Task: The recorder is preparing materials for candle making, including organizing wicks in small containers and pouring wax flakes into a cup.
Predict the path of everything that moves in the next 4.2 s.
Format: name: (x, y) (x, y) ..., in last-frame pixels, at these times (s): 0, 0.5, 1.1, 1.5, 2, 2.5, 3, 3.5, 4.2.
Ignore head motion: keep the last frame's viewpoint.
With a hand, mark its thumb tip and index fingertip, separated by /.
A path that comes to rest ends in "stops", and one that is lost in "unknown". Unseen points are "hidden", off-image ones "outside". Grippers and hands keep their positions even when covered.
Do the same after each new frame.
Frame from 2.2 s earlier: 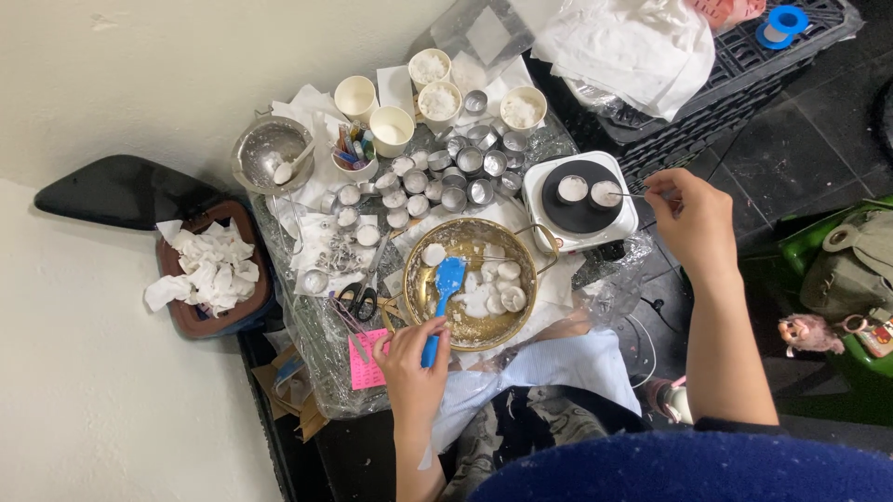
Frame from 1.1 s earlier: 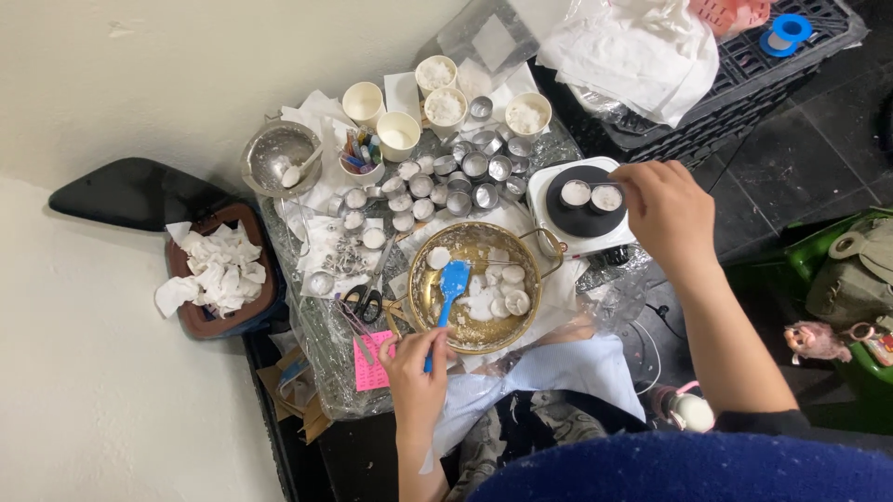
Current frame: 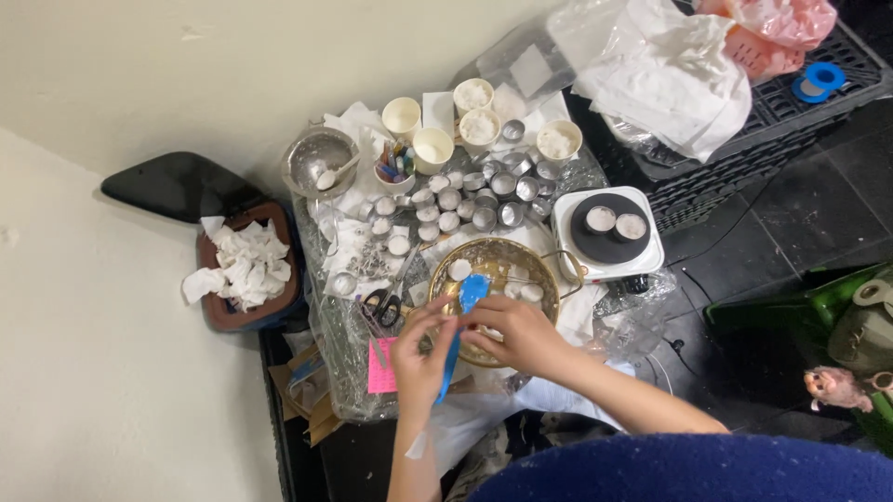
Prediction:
white tissue sheet: hidden hidden hidden (786, 51) (823, 12) (862, 17) (672, 136) (593, 227) (579, 242)
pink tissue pack: (774, 31) (774, 31) (824, 59) (821, 41) (791, 32) (761, 18) stops
left hand: (452, 323)/(452, 316) (403, 350)/(395, 340) (527, 192)/(535, 167) (723, 100)/(741, 78) (740, 106)/(763, 79) (789, 29)/(800, 10) (634, 144)/(625, 124) (524, 255)/(495, 193) (453, 351)/(525, 296)
right hand: (465, 340)/(463, 326) (715, 141)/(718, 125) (807, 81)/(821, 84) (824, 58)/(836, 53) outside outside (746, 117)/(717, 105) (633, 243)/(626, 241) (628, 243)/(583, 229)

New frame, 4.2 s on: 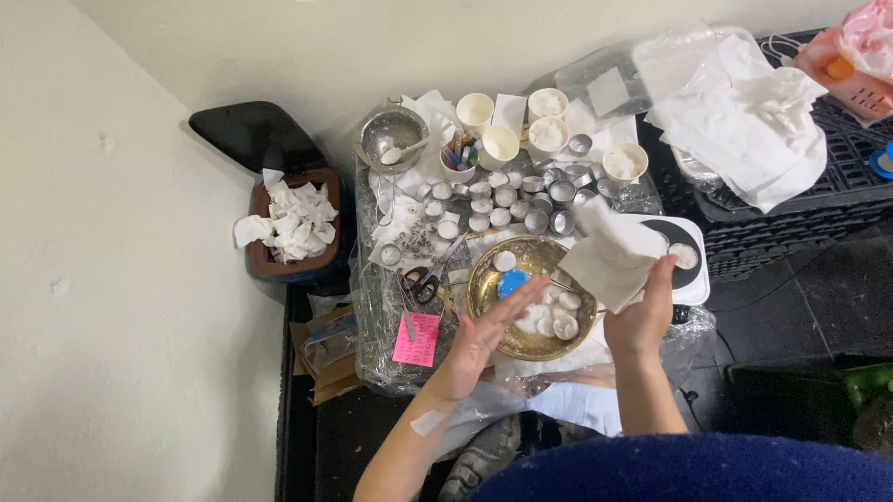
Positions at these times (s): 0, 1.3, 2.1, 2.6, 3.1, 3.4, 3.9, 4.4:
white tissue sheet: (611, 255) (503, 377) (591, 188) (557, 151) (567, 149) stops
left hand: (470, 323)/(550, 290) (471, 365)/(473, 348) (390, 332)/(408, 317) (411, 342)/(406, 337) (467, 328)/(467, 307) (454, 356)/(439, 327) (466, 369)/(455, 345) (504, 301)/(499, 274)
right hand: (661, 265)/(617, 244) (528, 356)/(518, 342) (641, 167)/(628, 145) (584, 139)/(622, 110) (528, 308)/(531, 259) (518, 338)/(514, 298) (571, 337)/(564, 303) (595, 202)/(593, 166)

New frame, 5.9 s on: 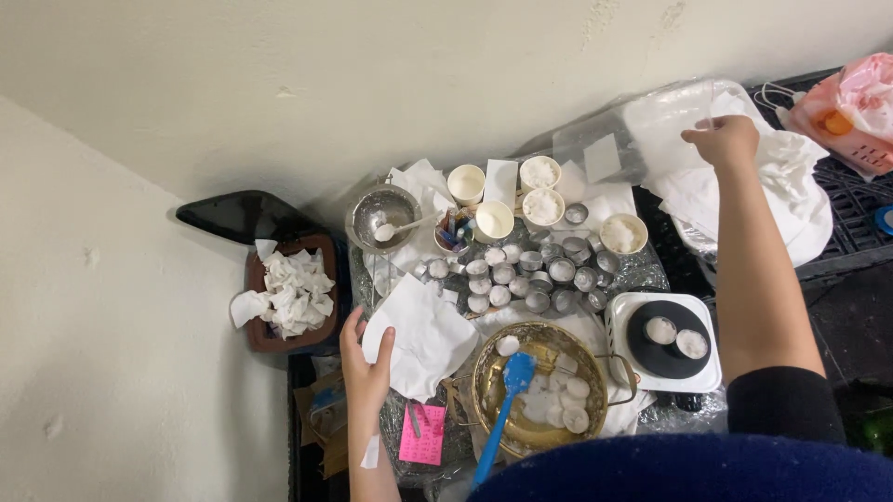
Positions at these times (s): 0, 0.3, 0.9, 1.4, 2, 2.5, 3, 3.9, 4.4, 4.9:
white tissue sheet: (419, 336) (425, 337) (370, 330) stops
clear zip bag: (624, 146) (665, 121) (528, 194) (472, 243) (409, 255) (437, 268) (471, 276) (493, 274) (506, 270) (522, 264)
white paper cup: (543, 209) (543, 209) hidden hidden (546, 203) (559, 209) (573, 243) (570, 268) (567, 261) (574, 255)
left hand: (390, 331)/(360, 309) (403, 323)/(368, 301) (438, 282)/(440, 243) (434, 309)/(388, 282) (380, 327)/(323, 313) (399, 326)/(344, 304) (419, 332)/(371, 298) (429, 323)/(406, 283) (419, 315)/(410, 277) (428, 306)/(431, 272)
right hand: (683, 135)/(705, 129) (700, 88)/(711, 88) (642, 161)/(654, 159) (551, 232)/(573, 229) (533, 236)/(548, 174) (557, 239)/(554, 176) (585, 278)/(567, 206) (572, 302)/(545, 232) (569, 304)/(549, 238) (561, 307)/(545, 232)

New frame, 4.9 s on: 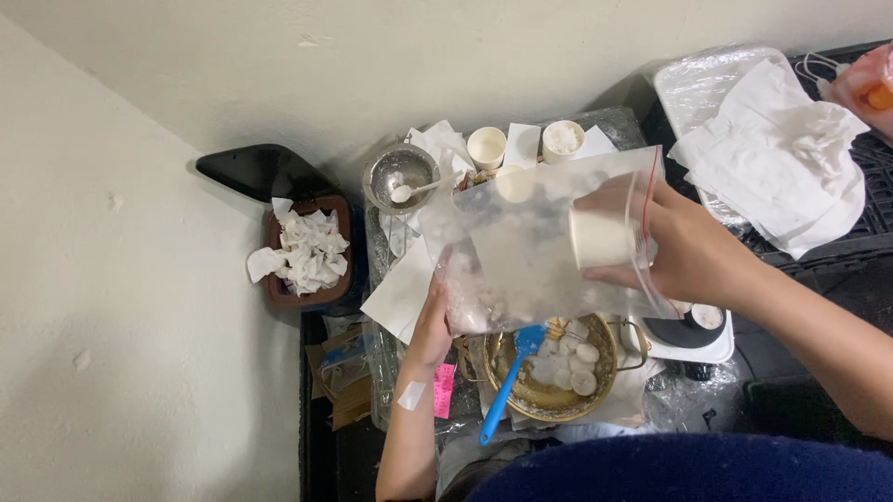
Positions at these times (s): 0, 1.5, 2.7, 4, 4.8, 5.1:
clear zip bag: (547, 244) (489, 241) (434, 235) (499, 248) (534, 250) (536, 244)
white paper cup: (606, 237) (648, 164) (603, 144) (615, 139) stops
white paper cup: (562, 139) (562, 139) (562, 139) (590, 215) (606, 237) (594, 225)
left hand: (447, 281)/(451, 248) (413, 290)/(437, 272) (367, 305)/(391, 282) (418, 297)/(440, 278) (447, 293)/(467, 266) (451, 293)/(480, 273)
right hand: (587, 290)/(576, 212) (643, 213)/(656, 129) (592, 171)/(607, 118) (597, 255)/(563, 181) (615, 275)/(571, 207) (586, 277)/(576, 196)

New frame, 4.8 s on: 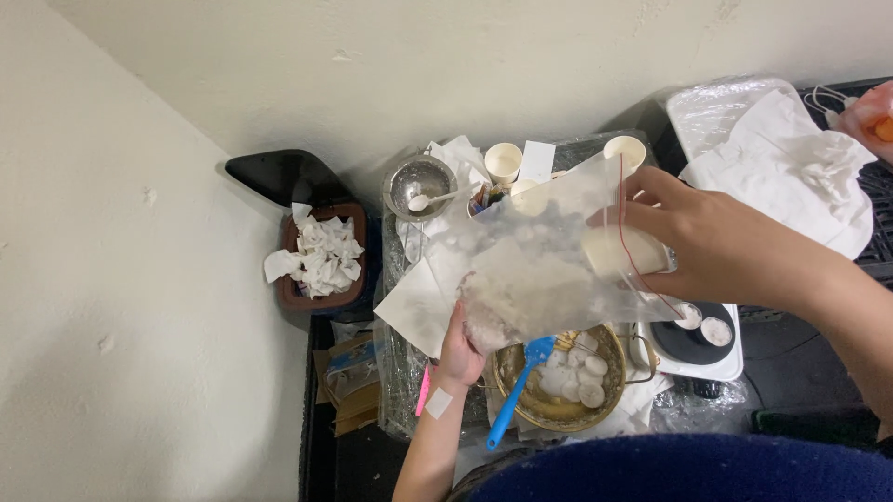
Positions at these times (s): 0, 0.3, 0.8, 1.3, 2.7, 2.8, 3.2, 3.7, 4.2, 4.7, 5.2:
clear zip bag: (547, 262) (549, 257) (557, 255) (551, 264) (455, 273) (455, 274) (443, 284) (479, 280) (507, 276) (511, 269) (504, 262)
white paper cup: (624, 251) (614, 239) (615, 244) (608, 236) (654, 139) (657, 150) (633, 147) stops
white paper cup with handle: (665, 231) (665, 231) (665, 231) (665, 231) (665, 231) (665, 231) (665, 231) (688, 203) (612, 213) (612, 200) (630, 189)
left hand: (458, 301)/(479, 276) (462, 301)/(491, 283) (459, 298)/(489, 279) (440, 313)/(496, 285) (394, 340)/(418, 302) (392, 342)/(414, 302) (389, 350)/(415, 309) (405, 344)/(437, 309) (431, 334)/(462, 309) (437, 324)/(466, 300) (431, 318)/(460, 294)
right hand: (630, 290)/(588, 221) (601, 291)/(593, 210) (620, 285)/(576, 213) (627, 271)/(593, 205) (629, 166)/(662, 124) (634, 183)/(663, 138) (687, 225)/(681, 182) (681, 231)/(695, 177) (622, 253)/(600, 170) (613, 242)/(604, 166) (625, 230)/(633, 156)

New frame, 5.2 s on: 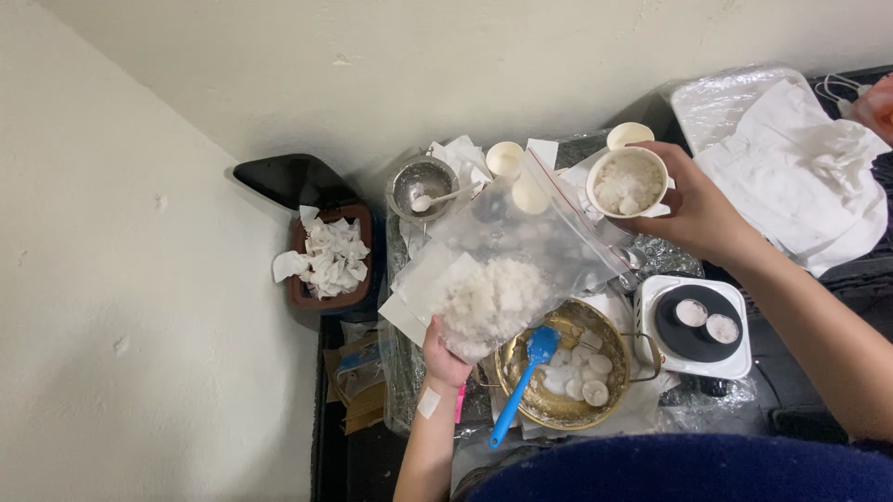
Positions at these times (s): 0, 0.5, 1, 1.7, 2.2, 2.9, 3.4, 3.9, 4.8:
clear zip bag: (505, 259) (447, 257) (459, 259) (528, 274) (525, 270) (529, 262) (531, 266) (523, 262) (510, 271)
white paper cup with handle: (628, 184) (612, 185) (615, 186) (611, 233) (585, 257) (576, 227) (570, 233) (581, 217) (618, 212)
left hand: (433, 316)/(463, 293) (389, 325)/(414, 292) (394, 324)/(421, 295) (440, 324)/(469, 301) (440, 320)/(475, 295) (445, 316)/(480, 292) (448, 316)/(484, 292) (444, 314)/(479, 289) (447, 330)/(472, 292)
right hand: (624, 225)/(631, 151) (600, 210)/(618, 165) (604, 218)/(624, 161) (610, 268)/(577, 204) (605, 280)/(572, 209) (579, 267)/(575, 190) (573, 256)/(569, 191) (596, 244)/(586, 188) (656, 210)/(618, 168)

